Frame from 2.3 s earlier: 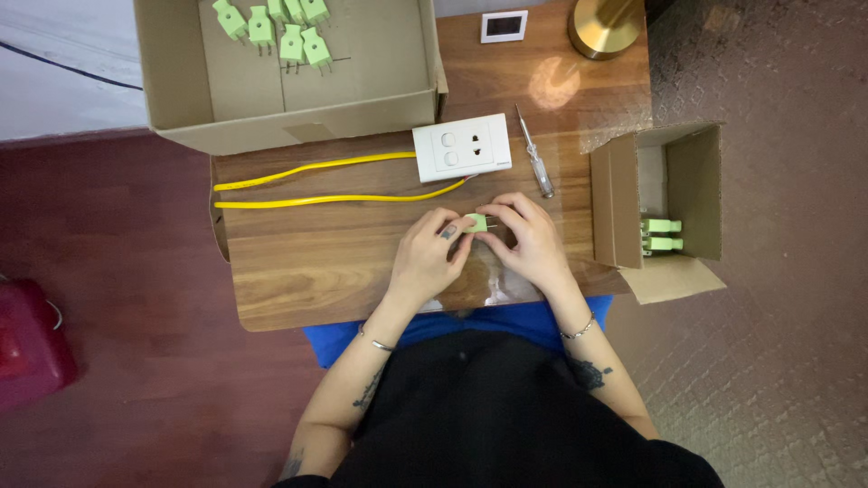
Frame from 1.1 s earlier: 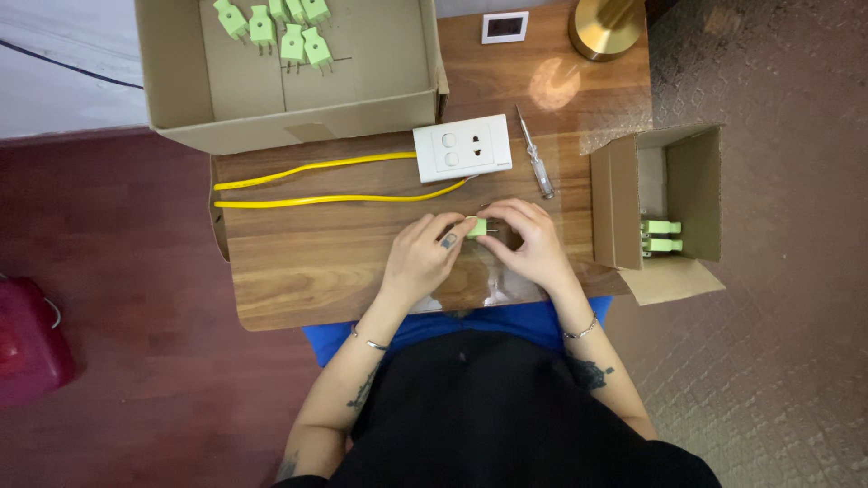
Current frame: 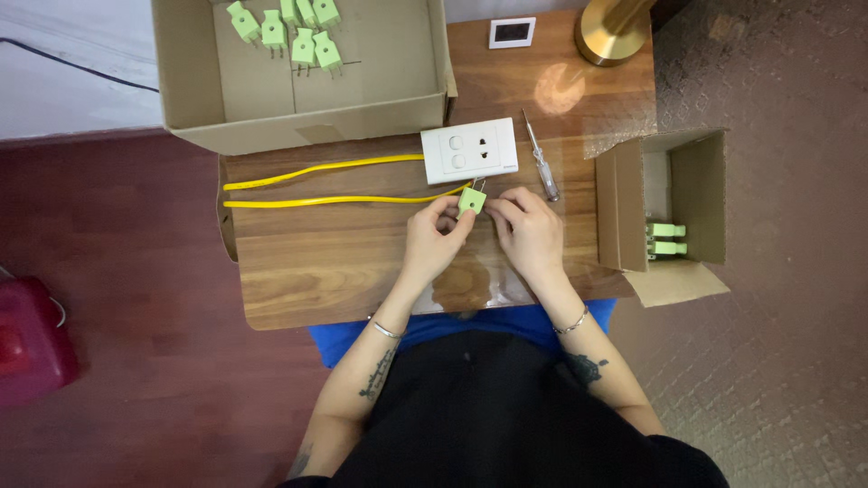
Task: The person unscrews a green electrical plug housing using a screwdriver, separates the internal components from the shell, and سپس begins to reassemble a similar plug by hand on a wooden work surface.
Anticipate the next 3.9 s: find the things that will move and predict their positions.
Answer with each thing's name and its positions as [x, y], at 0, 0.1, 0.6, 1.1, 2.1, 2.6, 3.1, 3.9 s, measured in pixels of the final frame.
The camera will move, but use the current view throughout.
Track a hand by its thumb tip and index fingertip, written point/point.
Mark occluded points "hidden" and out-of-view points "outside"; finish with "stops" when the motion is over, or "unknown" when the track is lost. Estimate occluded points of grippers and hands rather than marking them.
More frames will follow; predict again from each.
clear-handled tester screwdriver: [540, 159] [540, 159] [540, 159] [540, 159] [547, 168] [530, 228] [519, 225] [512, 227]
right hand: [492, 208]/[489, 207] [492, 207]/[490, 207] [482, 208]/[479, 208] [479, 209]/[476, 209] [553, 185]/[564, 182] [543, 240]/[545, 232] [529, 236]/[529, 228] [517, 235]/[521, 228]

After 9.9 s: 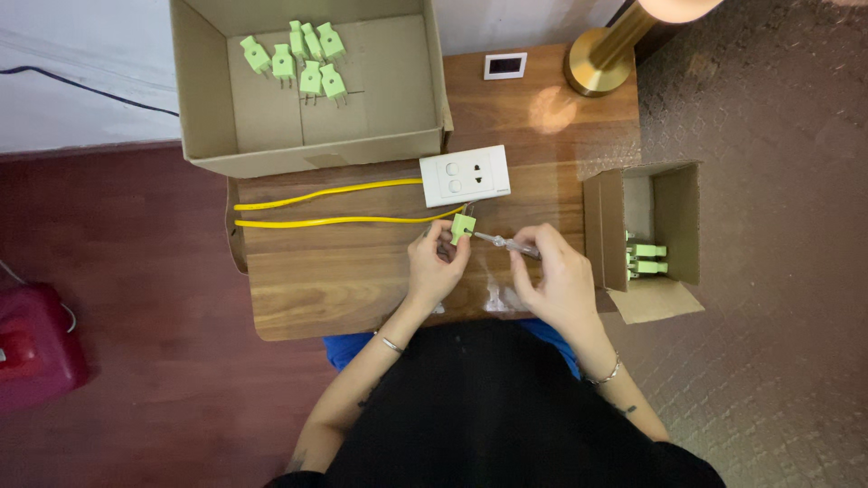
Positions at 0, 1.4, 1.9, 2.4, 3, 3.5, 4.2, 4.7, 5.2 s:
green two-pin plug: [462, 228] [460, 231] [461, 231] [463, 230] [466, 228] [468, 231] [635, 236] hidden hidden
clear-handled tester screwdriver: [507, 243] [499, 251] [500, 253] [504, 251] [536, 194] [526, 199] stops
left hand: [463, 239]/[458, 232] [458, 243]/[457, 235] [459, 243]/[458, 236] [460, 241]/[459, 234] [461, 240]/[461, 230] [466, 244]/[464, 233] [637, 255]/[636, 227] [663, 219]/[663, 227] [657, 234]/[661, 241]
right hand: [512, 256]/[516, 244] [502, 259]/[507, 255] [491, 254]/[511, 259] [501, 254]/[520, 258] [541, 208]/[551, 215] [524, 210]/[534, 206] [531, 214]/[544, 199] [536, 208]/[539, 203] [537, 208]/[539, 203]

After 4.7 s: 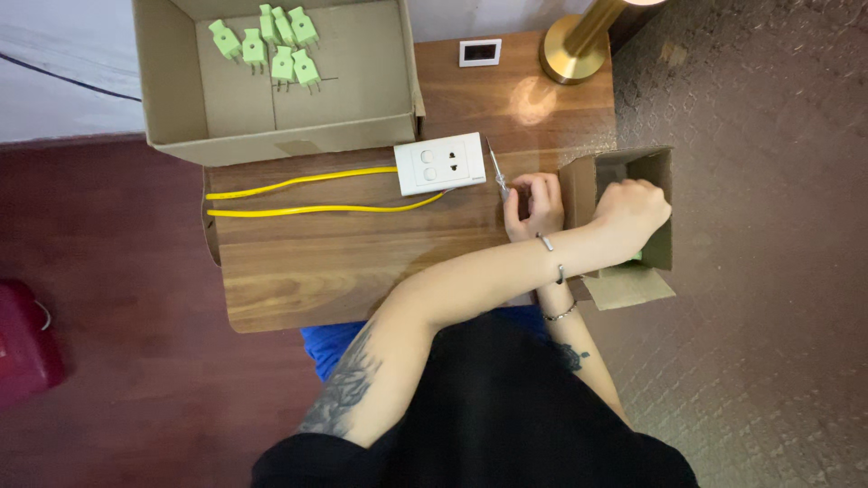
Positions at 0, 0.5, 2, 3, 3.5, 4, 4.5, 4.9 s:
green two-pin plug: [282, 26] [282, 26] hidden [446, 218] [451, 216] stops
left hand: [639, 202]/[639, 210] [634, 218]/[638, 224] [280, 10]/outside [455, 230]/[444, 209] [457, 226]/[448, 206] stops
right hand: [513, 191]/[515, 185] [514, 191]/[515, 185] [517, 188]/[515, 184] [512, 188]/[512, 182] [510, 189]/[510, 181] [500, 193]/[514, 189] [510, 190]/[522, 189] [486, 195]/[504, 191]

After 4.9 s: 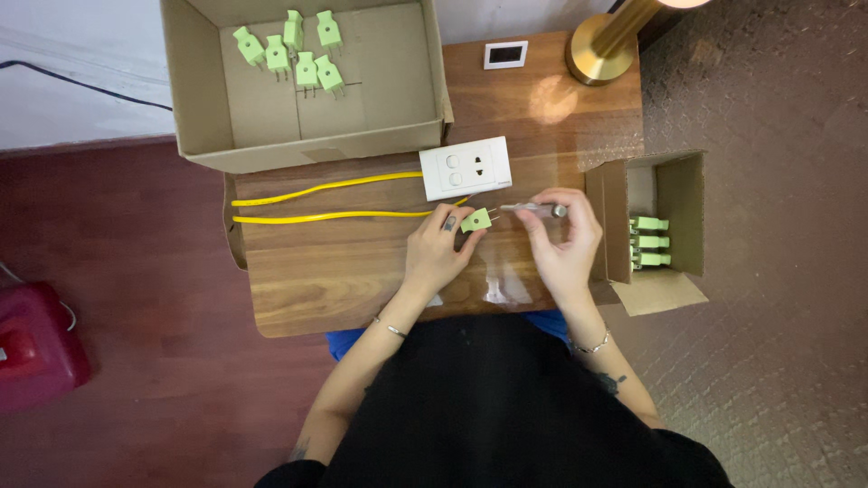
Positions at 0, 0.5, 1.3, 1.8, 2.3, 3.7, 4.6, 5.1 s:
clear-handled tester screwdriver: [533, 207] [501, 209] [494, 212] [485, 218] [480, 221] [482, 217] [479, 217] [482, 225]
right hand: [517, 208]/[536, 203] [484, 210]/[504, 204] [478, 212]/[494, 209] [479, 220]/[476, 214] [478, 228]/[471, 204] [487, 223]/[466, 208] [487, 221]/[463, 207] [467, 234]/[474, 220]

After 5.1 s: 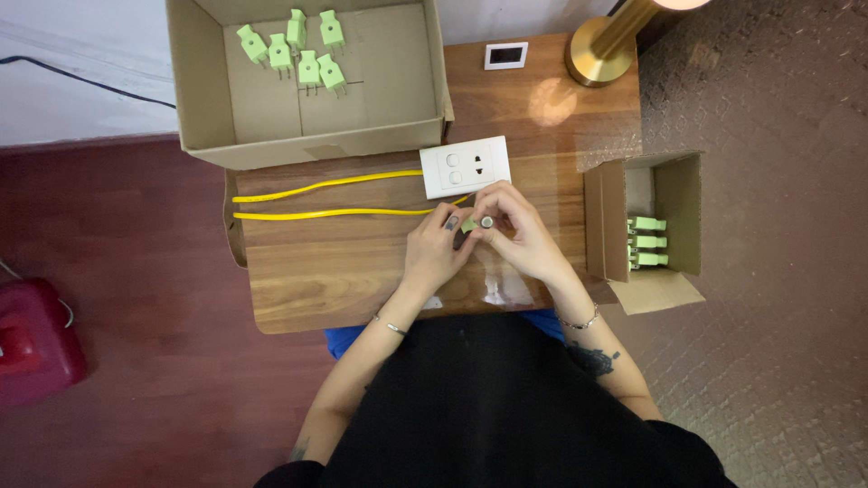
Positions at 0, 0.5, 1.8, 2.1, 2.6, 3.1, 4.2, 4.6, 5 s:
clear-handled tester screwdriver: [483, 222] [482, 219] [485, 215] [489, 216] [552, 177] [533, 168] stops
right hand: [468, 231]/[475, 217] [473, 231]/[472, 205] [478, 220]/[475, 205] [482, 221]/[479, 207] [549, 183]/[558, 176] [538, 190]/[543, 184] [506, 211]/[503, 201] stops

